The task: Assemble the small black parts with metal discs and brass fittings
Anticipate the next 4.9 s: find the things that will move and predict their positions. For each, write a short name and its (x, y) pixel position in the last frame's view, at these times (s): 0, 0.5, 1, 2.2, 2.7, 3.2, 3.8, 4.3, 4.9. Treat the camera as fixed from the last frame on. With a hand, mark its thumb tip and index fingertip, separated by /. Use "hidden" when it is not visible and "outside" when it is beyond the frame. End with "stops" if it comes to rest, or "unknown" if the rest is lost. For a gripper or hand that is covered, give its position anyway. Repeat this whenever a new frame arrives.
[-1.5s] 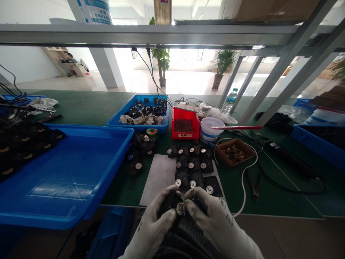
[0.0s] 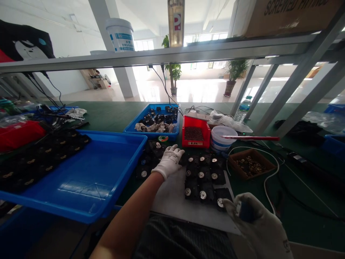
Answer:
black square part with metal disc: (182, 158) (187, 200) (179, 217) (185, 235) (189, 217) (190, 222) (188, 218) (179, 219) (178, 221)
small blue hand tool with metal tip: (244, 211) (207, 188) (209, 216) hidden (222, 220) (216, 219) (209, 219) (203, 222) (201, 221)
left hand: (183, 164)/(185, 153) (185, 213)/(196, 176) (185, 222)/(189, 202) (186, 231)/(194, 219) (191, 216)/(193, 200) (202, 237)/(194, 197) (199, 225)/(196, 202) (184, 221)/(186, 200) (182, 225)/(185, 202)
right hand: (222, 198)/(233, 210) (190, 189)/(188, 187) (189, 211)/(189, 203) unknown

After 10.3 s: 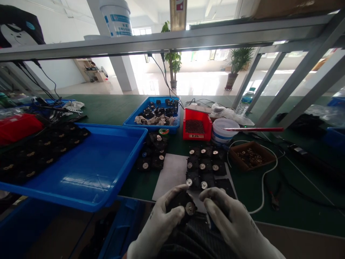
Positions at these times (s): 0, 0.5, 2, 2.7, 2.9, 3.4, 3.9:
black square part with metal disc: (184, 206) (186, 210) (185, 211) stops
small blue hand tool with metal tip: (213, 214) (203, 208) (198, 205) stops
left hand: (186, 208)/(189, 187) (189, 213)/(193, 190) (183, 217)/(191, 192) stops
right hand: (204, 201)/(199, 206) (200, 195)/(193, 191) (196, 194)/(191, 189) stops

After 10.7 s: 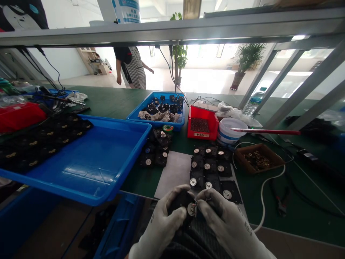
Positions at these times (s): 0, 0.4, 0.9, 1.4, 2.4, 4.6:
black square part with metal disc: (185, 206) (185, 207) (184, 207) (184, 205) (184, 206) (156, 148)
small blue hand tool with metal tip: (205, 206) (205, 207) (205, 207) (205, 207) (205, 207) (258, 215)
left hand: (186, 209)/(189, 189) (185, 210)/(188, 189) (184, 211)/(188, 190) (184, 211)/(187, 189) (184, 211)/(189, 189) (191, 194)/(187, 165)
right hand: (199, 201)/(197, 206) (198, 202)/(197, 208) (199, 202)/(197, 209) (199, 201)/(196, 208) (198, 201)/(196, 208) (237, 209)/(238, 206)

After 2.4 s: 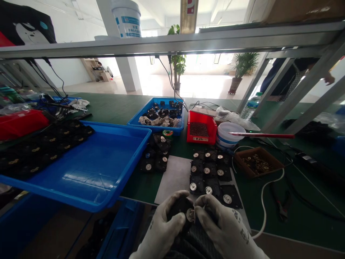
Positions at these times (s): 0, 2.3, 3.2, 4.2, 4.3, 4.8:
black square part with metal disc: (184, 212) (156, 153) stops
black square part with metal disc: (197, 186) (190, 188) (189, 219) (193, 212) (194, 212) (193, 199)
small blue hand tool with metal tip: (205, 212) (258, 220) (215, 218) (213, 220) (214, 220) (211, 200)
left hand: (184, 216)/(189, 194) (191, 199)/(186, 170) (197, 233)/(199, 209) (195, 217)/(201, 206) (197, 218)/(202, 208) (196, 205)/(193, 186)
right hand: (198, 206)/(196, 213) (237, 214)/(238, 210) (201, 214)/(199, 211) (202, 214)/(197, 208) (203, 216)/(198, 211) (200, 195)/(198, 199)

